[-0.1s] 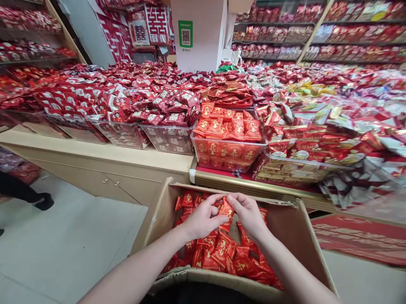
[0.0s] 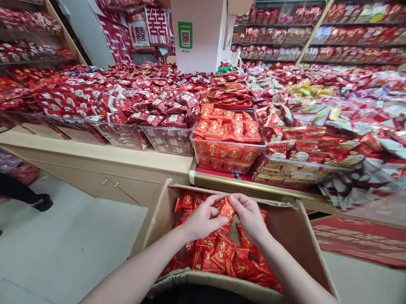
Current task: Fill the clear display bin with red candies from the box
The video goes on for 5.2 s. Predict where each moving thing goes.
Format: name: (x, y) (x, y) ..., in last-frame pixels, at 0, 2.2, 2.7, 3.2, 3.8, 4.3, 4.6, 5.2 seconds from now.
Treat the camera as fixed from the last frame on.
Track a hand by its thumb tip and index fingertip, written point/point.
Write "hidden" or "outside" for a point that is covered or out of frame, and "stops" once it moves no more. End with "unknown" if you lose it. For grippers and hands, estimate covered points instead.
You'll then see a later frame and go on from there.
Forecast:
red candy packet with gold print: hidden hidden hidden (224, 215) (224, 221) (226, 206) (217, 196) hidden
left hand: (230, 220)/(227, 200) (209, 240)/(211, 228) (216, 218)/(219, 214) (224, 212)/(224, 208) (222, 210)/(223, 215) (227, 212)/(233, 203) (216, 201)/(219, 196) (207, 195)/(214, 206)

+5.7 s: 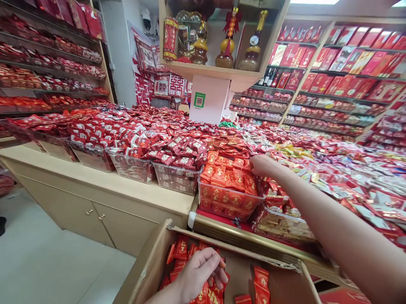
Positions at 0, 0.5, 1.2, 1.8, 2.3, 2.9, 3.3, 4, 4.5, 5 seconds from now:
red candy packets with gold print: hidden hidden hidden hidden hidden hidden hidden (235, 259) (222, 260) (218, 258)
left hand: (220, 252)/(223, 269) (223, 257)/(225, 273) (228, 267)/(226, 280) (229, 276)/(226, 286) outside (218, 294)/(223, 287) (218, 302)/(220, 289) (234, 254)/(236, 255) (228, 264)/(223, 236) (220, 251)/(217, 234)
right hand: (254, 167)/(251, 169) (243, 162)/(237, 161) (247, 182)/(239, 177) (241, 180)/(235, 180) outside outside outside (249, 248)/(251, 260) (239, 266)/(237, 254) (230, 283)/(221, 269)

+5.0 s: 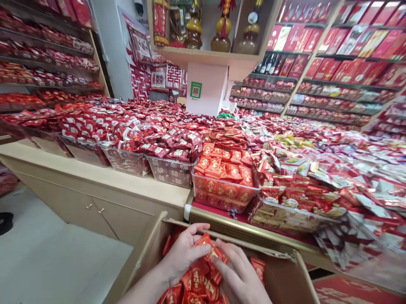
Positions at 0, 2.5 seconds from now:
left hand: (211, 244)/(210, 227) (228, 278)/(232, 276)
right hand: (221, 275)/(212, 261) (228, 250)/(226, 264)

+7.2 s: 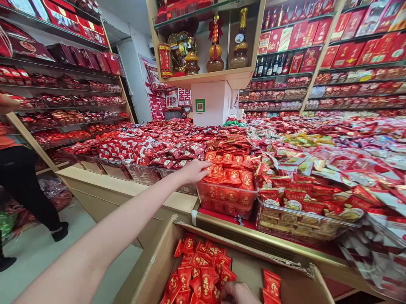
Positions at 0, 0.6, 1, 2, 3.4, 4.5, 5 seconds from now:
red candy packet with gold print: hidden hidden hidden (223, 280) (232, 171) hidden hidden
left hand: (209, 172)/(213, 165) (209, 174)/(214, 171) (221, 281)/(231, 285) (224, 288)/(226, 267) (213, 242)/(214, 240) (203, 279)/(214, 257) (206, 275)/(209, 266)
right hand: outside outside outside (227, 269)/(232, 277) (231, 177)/(231, 179) (219, 284)/(213, 271) (207, 303)/(207, 273)

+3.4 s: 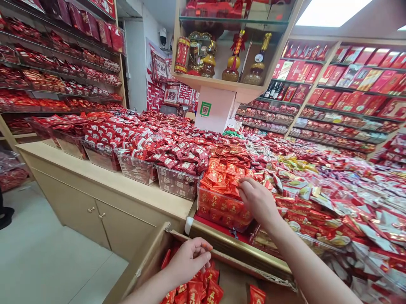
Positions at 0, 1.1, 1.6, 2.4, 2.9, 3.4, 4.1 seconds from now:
red candy packet with gold print: hidden hidden hidden (221, 265) (218, 276) (211, 278) (214, 263)
left hand: (212, 255)/(212, 252) (192, 295)/(204, 270) (196, 290)/(198, 279) (222, 280)/(224, 271) (221, 270)/(218, 273) (218, 299)/(219, 280) (218, 261)/(220, 265)
right hand: (241, 189)/(239, 190) (204, 300)/(199, 285) outside/(192, 287) (222, 274)/(225, 280) (219, 292)/(224, 282) outside/(215, 289) (224, 279)/(227, 286)

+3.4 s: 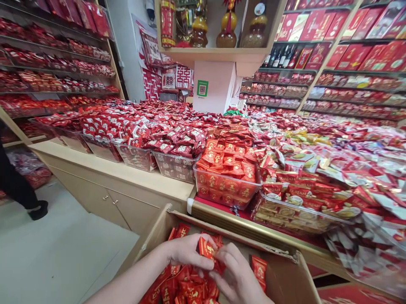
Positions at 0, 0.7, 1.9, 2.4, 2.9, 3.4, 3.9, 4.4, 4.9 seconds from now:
red candy packet with gold print: (208, 251) (211, 239) (243, 174) hidden hidden hidden hidden hidden hidden
red candy packet with gold print: hidden hidden hidden hidden (206, 250) (209, 241) (203, 256) (196, 250) (206, 219)
red candy packet with gold print: hidden hidden hidden hidden hidden (226, 253) (222, 240) (232, 206) (248, 161)
left hand: (213, 268)/(216, 253) (214, 237)/(217, 239) (213, 268)/(216, 265) (194, 289)/(199, 295) (206, 265)/(211, 254) (221, 247)/(222, 248) (217, 235)/(219, 244) (208, 232)/(215, 237) (220, 218)/(227, 218)
right hand: (217, 273)/(212, 260) (220, 252)/(223, 257) (244, 169)/(246, 173) unknown

